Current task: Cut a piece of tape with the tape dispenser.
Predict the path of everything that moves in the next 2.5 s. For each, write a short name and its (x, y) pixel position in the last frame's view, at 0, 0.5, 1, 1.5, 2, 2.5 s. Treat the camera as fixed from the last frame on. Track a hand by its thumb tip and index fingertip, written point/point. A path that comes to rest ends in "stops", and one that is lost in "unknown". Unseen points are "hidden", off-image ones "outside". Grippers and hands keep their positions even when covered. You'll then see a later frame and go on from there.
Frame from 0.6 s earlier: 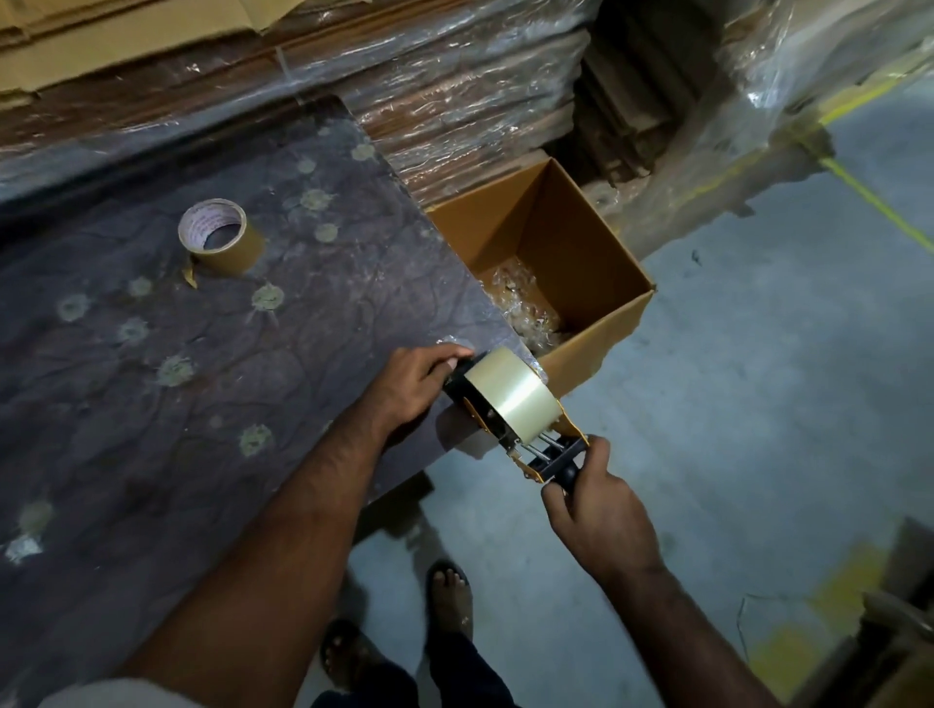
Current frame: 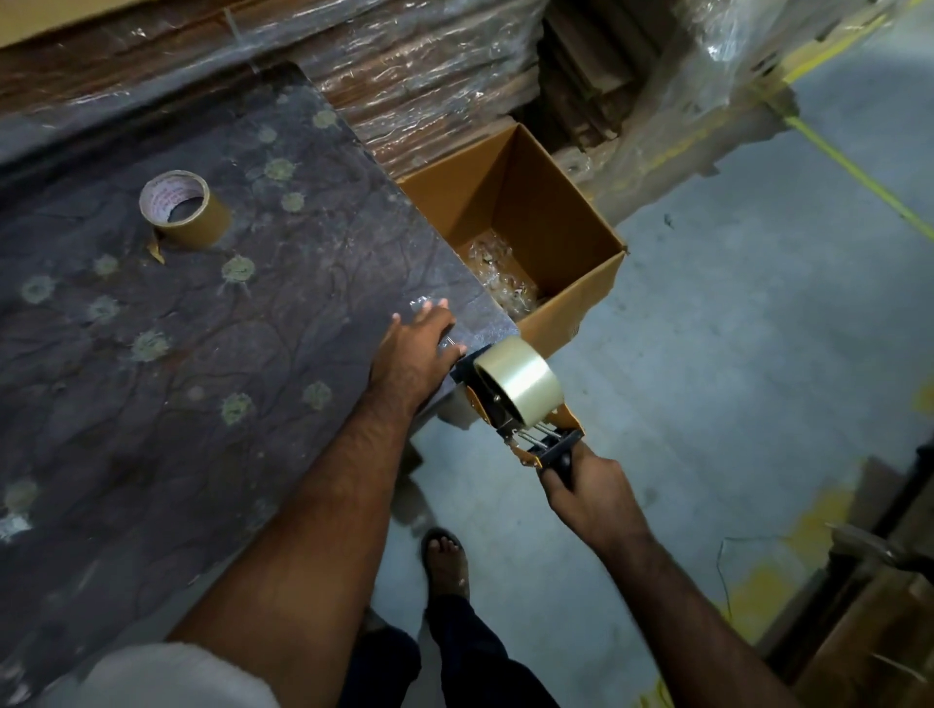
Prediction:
orange and black tape dispenser with clear tape roll: (520, 409) (534, 473) (554, 421) (224, 352) (150, 221) (298, 251)
left hand: (467, 345)/(450, 312) (466, 345)/(435, 290) (388, 339)/(380, 324) (89, 395)/(130, 420) outside/(17, 387) (142, 325)/(149, 346)
right hand: (548, 463)/(560, 457) (552, 539)/(568, 556) (535, 481)/(558, 502) (230, 434)/(232, 472) (177, 325)/(243, 299) (317, 314)/(353, 297)

